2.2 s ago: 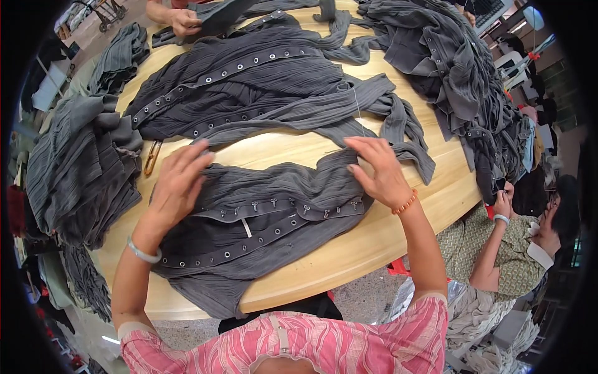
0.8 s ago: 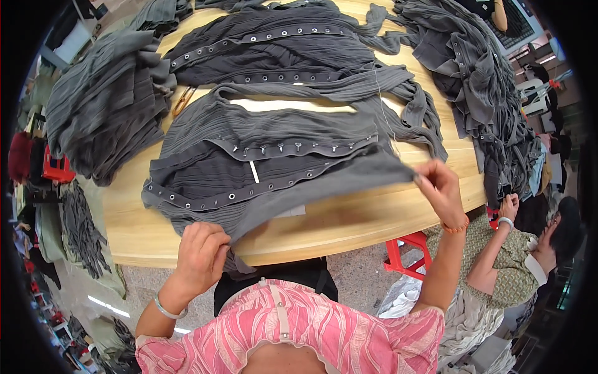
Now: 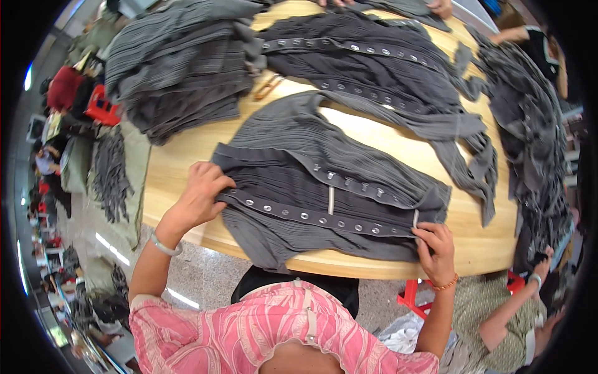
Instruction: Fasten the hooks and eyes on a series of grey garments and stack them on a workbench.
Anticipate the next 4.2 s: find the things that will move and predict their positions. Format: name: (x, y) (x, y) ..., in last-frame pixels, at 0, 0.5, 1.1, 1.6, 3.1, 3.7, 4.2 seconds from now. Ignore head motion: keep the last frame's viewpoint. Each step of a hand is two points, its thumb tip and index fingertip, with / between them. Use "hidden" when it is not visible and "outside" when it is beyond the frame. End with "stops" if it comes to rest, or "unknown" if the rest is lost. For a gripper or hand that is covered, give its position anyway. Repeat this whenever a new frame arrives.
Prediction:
grey ribbed hook-and-eye top: (322, 192) (333, 191) (344, 193) (345, 187) (333, 195) (323, 195) (330, 192)
left hand: (221, 203)/(231, 185) (219, 204)/(222, 190) (230, 158)/(242, 137) (217, 140)/(219, 135) (262, 264)/(268, 238) (254, 239)/(251, 215) (236, 206)/(229, 198)
right hand: (421, 240)/(416, 232) (426, 220)/(426, 216) (427, 201)/(422, 194) (466, 181)/(472, 174) (448, 227)/(451, 225) (430, 211)/(431, 191) (283, 227)/(279, 218)

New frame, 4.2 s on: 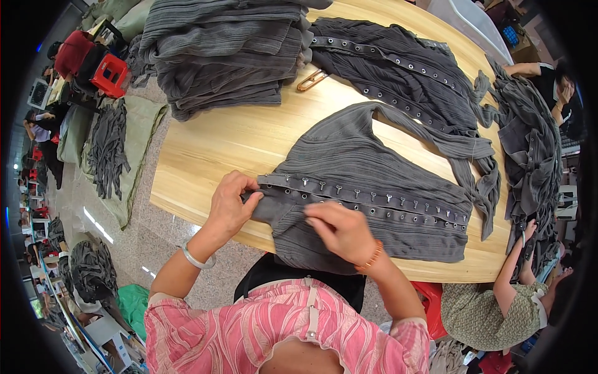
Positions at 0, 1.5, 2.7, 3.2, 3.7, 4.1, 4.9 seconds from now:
left hand: (259, 195)/(254, 185) (265, 190)/(271, 188) (262, 192)/(269, 192) (279, 188)/(279, 178) (279, 189)/(280, 189) (276, 182)/(276, 178) (291, 188)/(293, 187)
right hand: (313, 221)/(310, 211) (274, 195)/(277, 190) (273, 194)/(280, 193) (286, 202)/(290, 195) (289, 191)/(294, 194) (301, 207)/(302, 199) (305, 197)/(312, 195)

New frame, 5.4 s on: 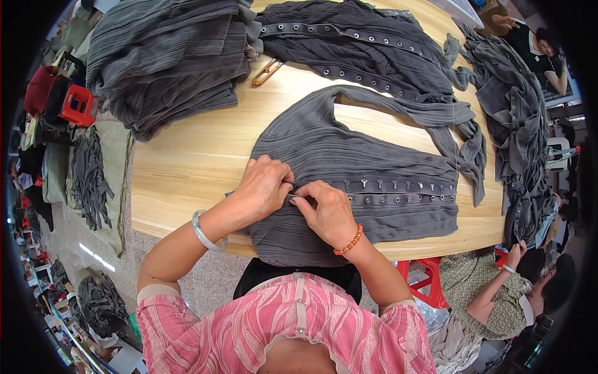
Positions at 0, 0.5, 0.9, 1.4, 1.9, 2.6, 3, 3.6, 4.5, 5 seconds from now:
left hand: (289, 186)/(287, 179) (285, 186)/(283, 185) (283, 186)/(282, 184) (284, 188)/(282, 182) (281, 190)/(283, 186) (286, 186)/(283, 183) (283, 187)/(281, 184) (261, 186)/(264, 174) (302, 188)/(303, 173) (304, 185)/(301, 185)
right hand: (297, 198)/(302, 193) (292, 196)/(302, 192) (293, 194)/(301, 189) (295, 198)/(299, 193) (294, 195)/(298, 192) (298, 196)/(303, 192) (295, 193)/(301, 189) (306, 196)/(312, 192) (314, 200)/(317, 195) (308, 193)/(315, 190)

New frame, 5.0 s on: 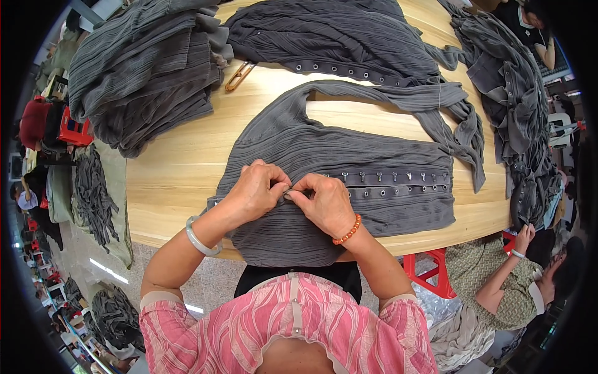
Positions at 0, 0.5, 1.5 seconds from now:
left hand: (287, 186)/(285, 186) (286, 184)/(285, 178) (315, 185)/(315, 175)
right hand: (292, 193)/(299, 190) (310, 206)/(312, 198) (330, 203)/(334, 197)

